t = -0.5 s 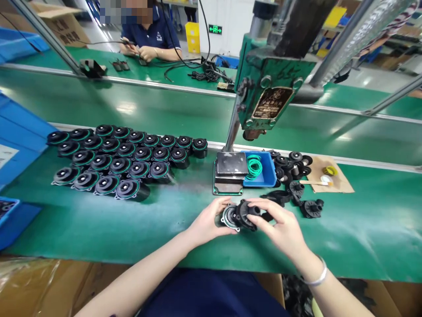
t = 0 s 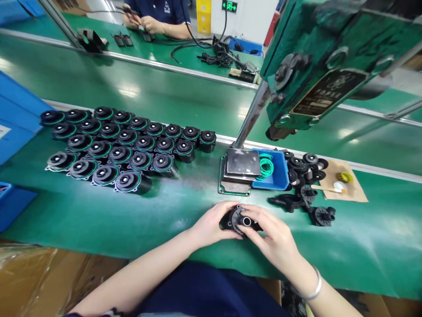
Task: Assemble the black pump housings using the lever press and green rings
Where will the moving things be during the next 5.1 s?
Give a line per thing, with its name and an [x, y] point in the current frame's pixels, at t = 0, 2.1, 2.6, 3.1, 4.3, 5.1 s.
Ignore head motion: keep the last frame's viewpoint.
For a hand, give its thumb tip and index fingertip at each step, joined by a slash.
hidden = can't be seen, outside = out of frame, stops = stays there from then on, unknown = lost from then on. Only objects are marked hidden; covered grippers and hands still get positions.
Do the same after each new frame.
black pump housing with green ring: [231, 221] [246, 173] [360, 205] outside hidden hidden
black pump cover with spout: [245, 221] [258, 165] [371, 199] outside hidden hidden
black pump housing with green ring: [207, 141] [207, 141] [207, 141] [211, 139] [240, 220] [228, 217]
black pump cover with spout: [287, 203] [287, 203] [287, 203] [287, 203] [276, 216] [243, 217]
left hand: [242, 240]/[241, 204] [259, 190]/[259, 157] [276, 260]/[289, 230] [214, 147]/[217, 128] [239, 237]/[237, 199] [239, 234]/[239, 204]

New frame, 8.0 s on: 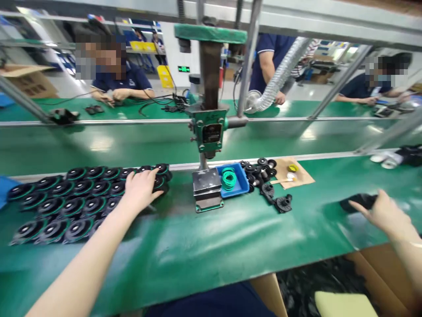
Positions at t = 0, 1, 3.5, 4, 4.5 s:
black pump housing with green ring: [351, 205] [336, 191] hidden hidden hidden
black pump housing with green ring: [159, 184] [216, 227] [204, 178] [204, 175] [218, 214]
black pump cover with spout: [284, 203] [244, 213] [211, 170] [211, 167] [229, 207]
press lever with red knob: [248, 57] [248, 57] hidden hidden [249, 44]
left hand: [164, 187]/[159, 170] [221, 244]/[213, 210] [215, 183]/[207, 161] [216, 182]/[209, 162] [228, 219]/[224, 197]
right hand: [354, 193]/[369, 187] [242, 215]/[244, 210] unknown

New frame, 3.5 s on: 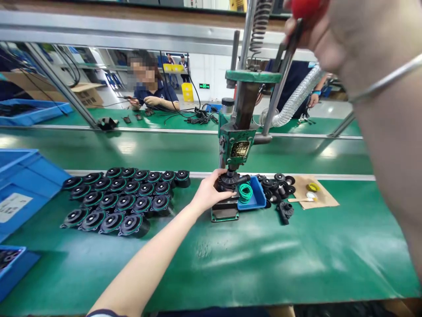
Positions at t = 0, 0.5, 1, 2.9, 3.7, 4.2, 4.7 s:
black pump housing with green ring: [226, 187] [226, 184] [237, 223] hidden [357, 210] [348, 237] [242, 238]
black pump cover with spout: [230, 180] [231, 177] [246, 218] hidden [356, 205] [364, 248] [246, 236]
black pump housing with green ring: [183, 178] [183, 178] [183, 178] [199, 227] [187, 206] stops
left hand: [235, 193]/[228, 171] [236, 192]/[229, 172] [245, 231]/[243, 207] [202, 232]/[204, 217] [189, 211]/[191, 197] [214, 241]/[215, 213] [248, 257]/[244, 220]

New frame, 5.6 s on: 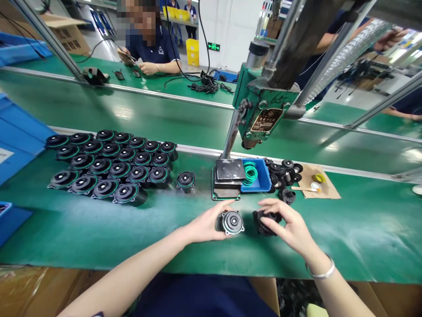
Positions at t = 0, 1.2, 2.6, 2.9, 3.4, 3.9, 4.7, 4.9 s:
black pump cover with spout: [267, 222] [257, 207] [257, 207] [257, 207] [257, 207] [257, 207] [263, 222] [255, 222]
black impeller rotor: [233, 221] [247, 211] hidden [255, 242] [242, 214] [233, 218] stops
left hand: [230, 238]/[234, 200] [235, 239]/[232, 206] [222, 229]/[228, 226] [224, 227]/[228, 224] [232, 236]/[227, 205] [233, 232]/[233, 201] [235, 232]/[235, 207] [235, 231]/[236, 209]
right hand: [264, 220]/[268, 218] [249, 216]/[241, 207] [262, 238]/[240, 223] [257, 248]/[235, 229] [248, 220]/[242, 209] [237, 222]/[228, 213] [266, 228]/[262, 217] [259, 225]/[257, 218]

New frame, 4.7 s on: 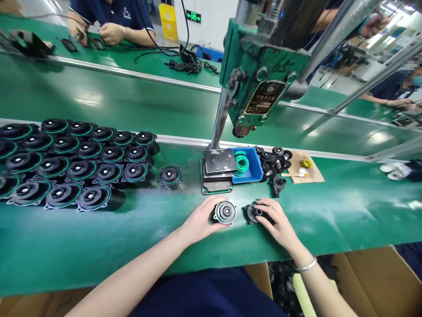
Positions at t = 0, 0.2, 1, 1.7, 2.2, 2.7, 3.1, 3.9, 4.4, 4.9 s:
black pump housing with green ring: [224, 212] [226, 212] [220, 216] [222, 203] [221, 155] [221, 155] [248, 219] [414, 215] hidden hidden
black pump cover with spout: [256, 213] [247, 214] [230, 211] [231, 202] [229, 147] [229, 148] [258, 218] outside hidden hidden
black pump housing with green ring: [170, 177] [170, 177] [170, 177] [170, 177] [170, 177] [170, 177] [170, 177] [174, 180] [216, 217] [213, 217]
black pump cover with spout: [278, 185] [278, 185] [278, 185] [278, 185] [278, 185] [278, 185] [278, 185] [278, 185] [265, 202] [227, 212]
press lever with red knob: [330, 37] [330, 37] [330, 37] [330, 37] outside outside outside stops
left hand: [228, 227]/[227, 201] [228, 226]/[228, 203] [227, 227]/[224, 199] [226, 210]/[228, 188] [233, 165]/[227, 141] [235, 167]/[228, 141] [262, 240]/[262, 214] [183, 189]/[178, 168] [218, 232]/[211, 197] [218, 230]/[214, 203]
right hand: [258, 218]/[254, 207] [251, 216]/[249, 209] [230, 216]/[227, 207] [266, 191]/[269, 164] unknown

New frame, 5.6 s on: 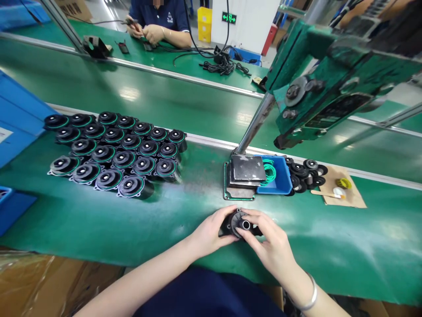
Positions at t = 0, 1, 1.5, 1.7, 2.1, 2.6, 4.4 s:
black pump housing with green ring: [230, 225] [258, 165] [261, 165] [262, 166] [254, 226] [247, 229] hidden
black pump cover with spout: [243, 225] [263, 158] [266, 158] [267, 158] [264, 221] [258, 229] hidden
left hand: [237, 238]/[238, 210] [270, 177]/[266, 150] [268, 176]/[264, 150] [268, 175]/[264, 149] [255, 228]/[263, 210] [254, 243]/[259, 221] outside

